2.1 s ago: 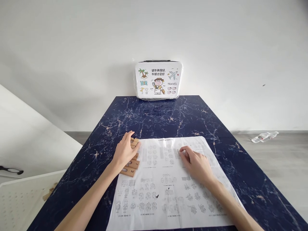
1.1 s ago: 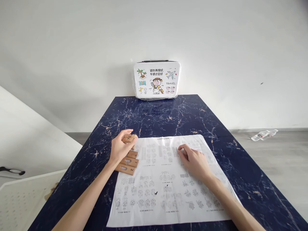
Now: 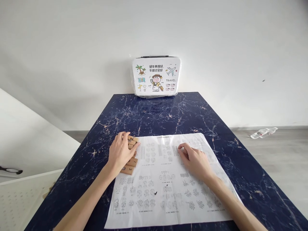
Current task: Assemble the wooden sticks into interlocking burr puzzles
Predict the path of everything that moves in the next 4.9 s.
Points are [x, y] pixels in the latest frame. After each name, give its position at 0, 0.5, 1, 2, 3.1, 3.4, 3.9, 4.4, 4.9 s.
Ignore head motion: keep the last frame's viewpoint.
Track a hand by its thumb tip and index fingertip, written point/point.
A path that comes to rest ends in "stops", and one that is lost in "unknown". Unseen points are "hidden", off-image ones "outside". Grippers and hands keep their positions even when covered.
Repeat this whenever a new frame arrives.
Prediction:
notched wooden block marked 3: [130, 146] [129, 144] [129, 141] [159, 169] [164, 173] [166, 166] [177, 148] stops
notched wooden block marked 1: [132, 142] [130, 140] [130, 138] [166, 164] [162, 159] [162, 159] [164, 165] [163, 169] [163, 170]
notched wooden block marked 2: [134, 139] [133, 137] [133, 136] [171, 162] [168, 153] stops
left hand: [139, 143]/[132, 133] [137, 141]/[132, 132] [137, 139]/[133, 130] [170, 181]/[167, 152] [164, 172]/[163, 181] [158, 166]/[163, 167] [160, 170]/[168, 167] [159, 169]/[162, 168] [160, 173]/[164, 170]
right hand: [180, 150]/[180, 151] [181, 151]/[180, 151] [181, 151]/[180, 151] [175, 156]/[174, 157] [169, 177]/[165, 165] [171, 164]/[169, 163] [185, 144]/[182, 147] stops

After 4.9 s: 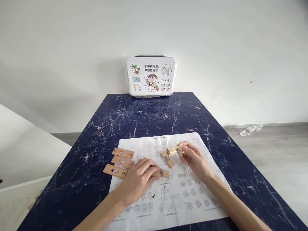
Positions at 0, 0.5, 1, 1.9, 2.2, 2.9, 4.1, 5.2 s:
notched wooden block marked 3: [175, 150] [172, 152] [166, 161] [159, 168] [158, 169] [160, 168] [160, 168] [166, 167]
notched wooden block marked 1: [161, 173] [157, 165] [152, 164] [159, 172] [159, 174] [160, 172] [160, 174] [164, 160]
left hand: [158, 176]/[162, 172] [157, 167]/[156, 164] [150, 160]/[154, 149] [158, 181]/[157, 152] [163, 182]/[158, 152] [163, 183]/[161, 162] [164, 184]/[163, 161] [160, 169]/[161, 170]
right hand: [182, 146]/[178, 149] [179, 150]/[171, 152] [173, 163]/[166, 159] [164, 170]/[161, 163] [165, 172]/[160, 166] [167, 169]/[163, 165] [167, 170]/[163, 166] [173, 167]/[170, 174]

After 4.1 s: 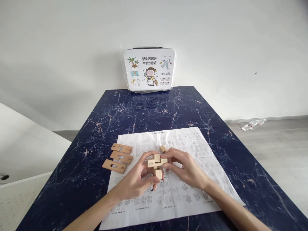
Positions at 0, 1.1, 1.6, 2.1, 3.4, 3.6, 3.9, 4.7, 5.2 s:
notched wooden block marked 3: [157, 162] [163, 161] [165, 172] [166, 152] [168, 155] [164, 157] [159, 162] stops
notched wooden block marked 1: [157, 167] [161, 154] [160, 164] [151, 159] [151, 163] [152, 161] [156, 160] [158, 168] [158, 168]
left hand: [161, 178]/[160, 156] [157, 163]/[158, 164] [154, 166]/[157, 165] [150, 161]/[146, 169] [148, 158]/[156, 162] [152, 159]/[158, 152] [159, 168]/[160, 149] [158, 175]/[162, 156] [159, 175]/[163, 157]
right hand: [164, 164]/[161, 160] [170, 161]/[167, 168] [173, 175]/[171, 177] [169, 154]/[164, 155] [175, 157]/[169, 161] [170, 161]/[167, 159] [164, 165]/[162, 159] stops

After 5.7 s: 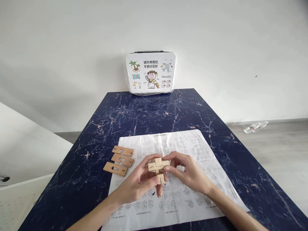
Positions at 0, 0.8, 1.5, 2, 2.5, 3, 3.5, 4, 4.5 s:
notched wooden block marked 3: [159, 166] [143, 149] [154, 163] [155, 162] [155, 164] [154, 164] [157, 165] [157, 164] [158, 175]
notched wooden block marked 1: [160, 171] [144, 152] [157, 167] [157, 166] [157, 168] [156, 167] [158, 169] [159, 171] [161, 177]
notched wooden block marked 2: hidden [159, 167] [164, 164] [162, 164] [162, 165] [162, 165] [161, 167] [160, 170] [161, 177]
left hand: [159, 179]/[164, 159] [150, 161]/[147, 141] [161, 176]/[157, 153] [161, 173]/[158, 154] [160, 174]/[158, 155] [160, 174]/[158, 154] [162, 175]/[159, 156] [163, 181]/[160, 157] [168, 193]/[166, 162]
right hand: [164, 167]/[162, 161] [161, 167]/[158, 166] [163, 163]/[167, 162] [164, 164]/[168, 166] [164, 168]/[167, 169] [163, 169]/[166, 170] [163, 168]/[166, 171] [169, 161]/[166, 160] [164, 166]/[174, 179]

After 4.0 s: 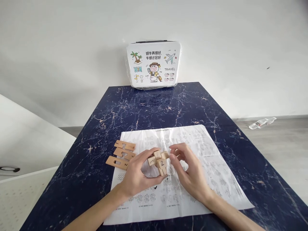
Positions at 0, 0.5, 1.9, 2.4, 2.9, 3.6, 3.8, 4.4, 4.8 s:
notched wooden block marked 3: [158, 158] [160, 169] [198, 131] stops
notched wooden block marked 1: [160, 165] [163, 172] [197, 131] stops
notched wooden block marked 2: [162, 164] [162, 171] [198, 130] stops
flat slotted wooden slat marked 1: [125, 145] [125, 145] [130, 148] [151, 149] [148, 145] [143, 138] [145, 139] [147, 140] [159, 149]
flat wooden slat with notched slot: [124, 154] [124, 154] [129, 157] [156, 158] [156, 155] [159, 152] [158, 152] [162, 155] [162, 155]
flat slotted wooden slat marked 2: [117, 163] [117, 163] [125, 165] [157, 164] [154, 165] [154, 165] [154, 165] [156, 158] [172, 140]
left hand: [165, 175]/[161, 151] [170, 187]/[169, 157] [134, 169]/[133, 146] [166, 172]/[157, 146] [147, 146]/[147, 148] [142, 139]/[148, 136] [143, 140]/[148, 136] [144, 141]/[149, 137] [154, 151]/[159, 145]
right hand: [171, 156]/[168, 154] [166, 161]/[176, 174] [178, 142]/[179, 153] [169, 154]/[167, 152] [166, 157]/[162, 151] [166, 155]/[162, 149] [166, 157]/[161, 150] [166, 157]/[163, 157] [176, 145]/[176, 145]

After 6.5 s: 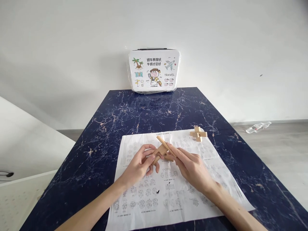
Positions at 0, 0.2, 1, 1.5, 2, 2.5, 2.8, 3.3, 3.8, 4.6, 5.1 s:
flat slotted wooden slat marked 1: [160, 153] [159, 152] [159, 154] [161, 152] [164, 155] [160, 165] [160, 165] [161, 163] [164, 161] [151, 144] [152, 146]
flat wooden slat with notched slot: [167, 157] [167, 157] [167, 157] hidden hidden hidden hidden hidden hidden [166, 155] [181, 152]
flat slotted wooden slat marked 2: [167, 146] [166, 146] [165, 148] [162, 150] [165, 150] [160, 160] [160, 159] [162, 156] [165, 156] [150, 141] [151, 142]
left hand: [158, 153]/[157, 151] [157, 153]/[156, 151] [158, 154]/[159, 153] [160, 154]/[159, 152] [156, 152]/[154, 147] [158, 158]/[164, 146] [158, 158]/[165, 148] [155, 154]/[158, 144] [164, 163]/[162, 146] [154, 147]/[150, 140] [153, 148]/[150, 140]
right hand: [176, 157]/[167, 142] [175, 157]/[168, 142] [175, 160]/[165, 146] [172, 158]/[163, 146] [175, 156]/[168, 149] [171, 162]/[162, 157] [171, 162]/[162, 157] [172, 161]/[164, 154] [170, 161]/[164, 156] [168, 158]/[167, 154] [180, 146]/[178, 151]

